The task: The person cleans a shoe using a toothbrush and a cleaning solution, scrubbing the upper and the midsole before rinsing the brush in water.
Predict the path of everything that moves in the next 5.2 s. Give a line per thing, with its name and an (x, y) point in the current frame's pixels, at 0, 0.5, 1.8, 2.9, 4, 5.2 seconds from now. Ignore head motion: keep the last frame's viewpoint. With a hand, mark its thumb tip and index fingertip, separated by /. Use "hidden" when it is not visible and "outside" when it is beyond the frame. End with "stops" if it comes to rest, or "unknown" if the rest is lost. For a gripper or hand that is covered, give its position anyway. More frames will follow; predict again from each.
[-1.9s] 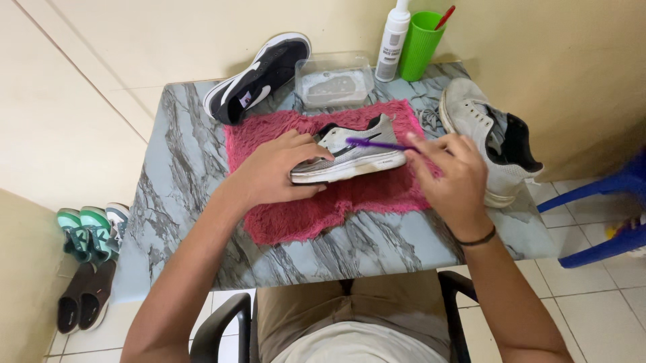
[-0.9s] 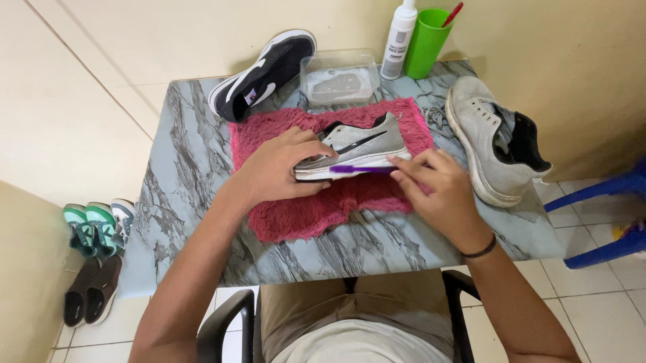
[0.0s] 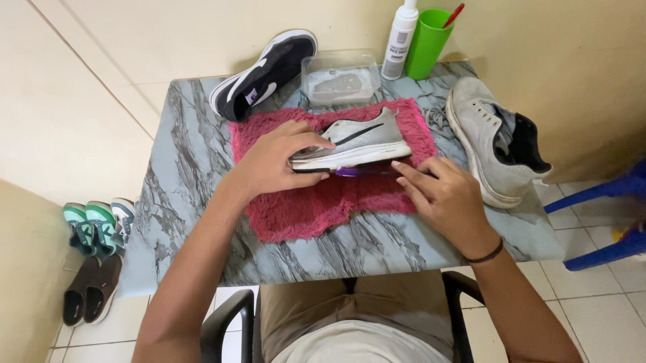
grey sneaker with black swoosh: (351, 144) (351, 144) (347, 152) (347, 158) (345, 160) (353, 154)
purple toothbrush: (378, 171) (396, 157) (400, 139) (399, 148) (367, 169) (403, 153)
left hand: (327, 179)/(330, 149) (326, 186)/(331, 143) (326, 191)/(326, 139) (338, 183)/(351, 141) (337, 185)/(347, 146) (340, 193)/(377, 132)
right hand: (399, 178)/(396, 170) (416, 167)/(413, 156) (424, 154)/(423, 140) (426, 162)/(420, 148) (396, 181)/(386, 169) (427, 168)/(422, 154)

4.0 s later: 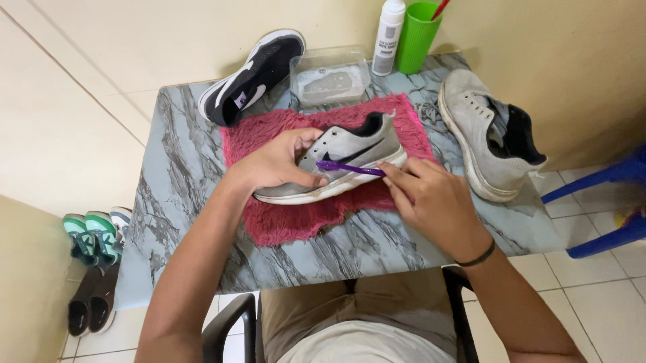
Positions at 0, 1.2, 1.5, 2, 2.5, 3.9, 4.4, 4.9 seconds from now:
grey sneaker with black swoosh: (337, 161) (344, 156) (348, 154) (345, 152) (340, 151) (331, 136) (337, 154) (319, 147)
purple toothbrush: (359, 169) (395, 152) (399, 154) (390, 164) (394, 177) (411, 151) (411, 198) (421, 138)
left hand: (329, 187)/(339, 147) (334, 195)/(367, 131) (333, 191)/(362, 130) (329, 192)/(353, 122) (321, 195)/(345, 158) (287, 143)/(262, 106) (314, 121)/(297, 126) (301, 120)/(320, 128)
right hand: (388, 181)/(378, 169) (420, 166)/(414, 152) (420, 172)/(417, 154) (403, 175)/(408, 152) (400, 185)/(408, 161) (380, 181)/(391, 164) (361, 198)/(376, 186) (432, 161)/(414, 145)

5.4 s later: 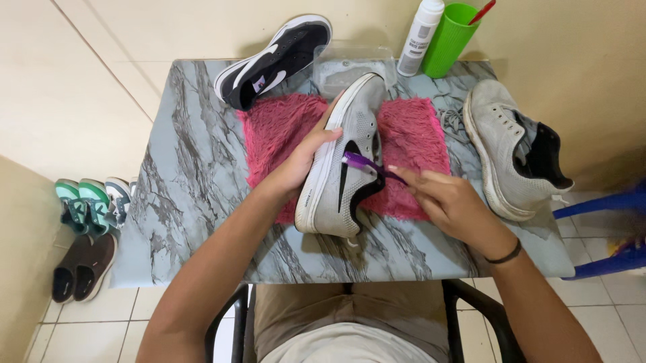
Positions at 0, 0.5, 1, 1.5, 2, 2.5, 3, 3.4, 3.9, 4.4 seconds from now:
purple toothbrush: (382, 171) (385, 159) (382, 156) (386, 156) (390, 150) (376, 202) (381, 202) (423, 85) (379, 67) (362, 73)
left hand: (342, 126)/(344, 88) (344, 124)/(348, 90) (347, 128)/(350, 92) (350, 120)/(351, 90) (348, 127)/(351, 98) (355, 127)/(357, 97) (352, 133)/(358, 100) (351, 129)/(354, 100) (350, 130)/(355, 101) (346, 130)/(349, 103)
right hand: (417, 191)/(400, 182) (423, 178)/(398, 159) (414, 173)/(393, 153) (417, 172)/(398, 155) (423, 168)/(403, 150) (408, 198)/(389, 194) (420, 204)/(391, 188) (438, 101)/(442, 84) (385, 71)/(389, 67) (368, 68)/(370, 69)

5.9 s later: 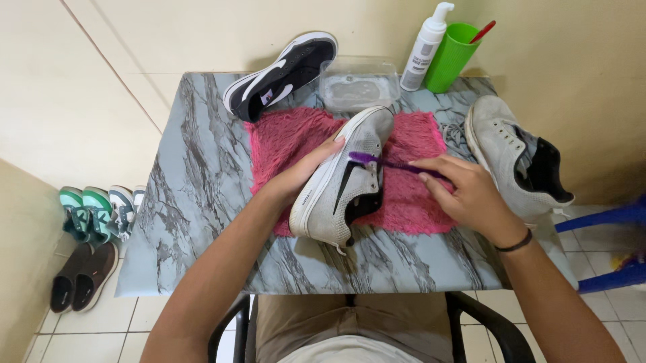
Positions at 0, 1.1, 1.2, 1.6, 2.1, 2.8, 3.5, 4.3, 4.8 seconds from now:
purple toothbrush: (394, 165) (383, 190) (394, 167) (378, 210) (396, 178) (385, 166) (387, 144) (381, 161) (377, 175)
left hand: (349, 138)/(356, 123) (351, 141)/(359, 126) (345, 142)/(360, 128) (348, 143)/(361, 124) (342, 145)/(360, 145) (351, 137)/(355, 141) (354, 135)/(358, 152) (345, 128)/(358, 144) (356, 134)/(362, 154)
right hand: (420, 176)/(408, 165) (419, 195)/(407, 187) (430, 178)/(416, 166) (423, 212)/(405, 199) (431, 188)/(417, 173) (415, 177)/(402, 166) (416, 165)/(404, 152) (411, 173)/(395, 161) (406, 184)/(388, 171)

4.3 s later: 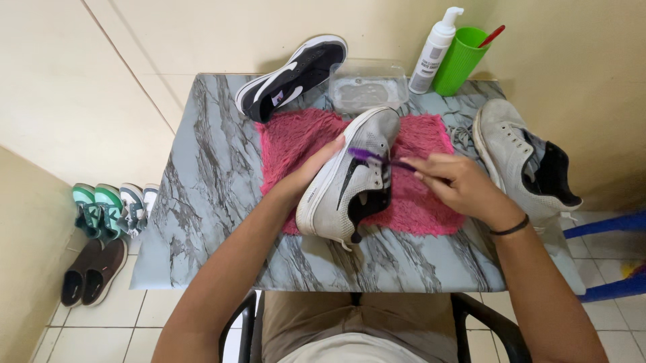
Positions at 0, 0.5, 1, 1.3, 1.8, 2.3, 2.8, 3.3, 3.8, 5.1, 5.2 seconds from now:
grey sneaker with black swoosh: (351, 175) (352, 178) (353, 178) (352, 178) (352, 178) (357, 182) (354, 180) (359, 171) (349, 161) (366, 159) (366, 160)
purple toothbrush: (390, 162) (385, 176) (389, 162) (384, 172) (388, 171) (410, 90) (402, 92) (401, 96) (404, 94) (400, 93) (391, 96)
left hand: (356, 129)/(367, 145) (366, 135)/(371, 155) (365, 138)/(370, 149) (362, 139)/(371, 151) (363, 132)/(366, 152) (368, 146)/(377, 119) (359, 162)/(377, 122) (323, 215)/(348, 134) (317, 195)/(325, 128) (347, 171)/(355, 143) (348, 172)/(360, 143)
right hand: (419, 174)/(404, 162) (414, 185)/(396, 172) (418, 178)/(404, 167) (413, 184)/(397, 174) (411, 185)/(391, 173) (428, 106)/(425, 97) (416, 106)/(413, 97) (416, 109)/(412, 101) (416, 107)/(415, 99) (408, 99)/(409, 99) (401, 100)/(400, 101)

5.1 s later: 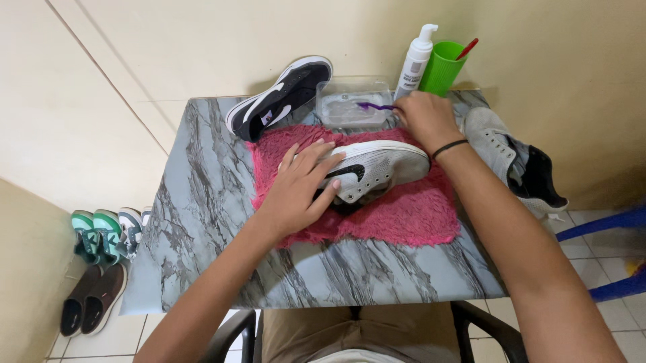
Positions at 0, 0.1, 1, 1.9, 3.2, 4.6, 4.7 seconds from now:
purple toothbrush: (387, 107) (378, 111) (398, 117) (399, 172) (411, 158) (396, 174) (362, 198)
left hand: (338, 186)/(344, 159) (339, 187)/(348, 157) (318, 200)/(338, 159) (323, 190)/(339, 160) (321, 193)/(325, 142) (337, 186)/(330, 151) (336, 188)/(328, 151)
right hand: (395, 113)/(396, 112) (389, 114)/(388, 114) (413, 123)/(409, 119) (421, 215)/(412, 185) (428, 196)/(420, 168) (410, 219)/(404, 185) (389, 237)/(376, 202)

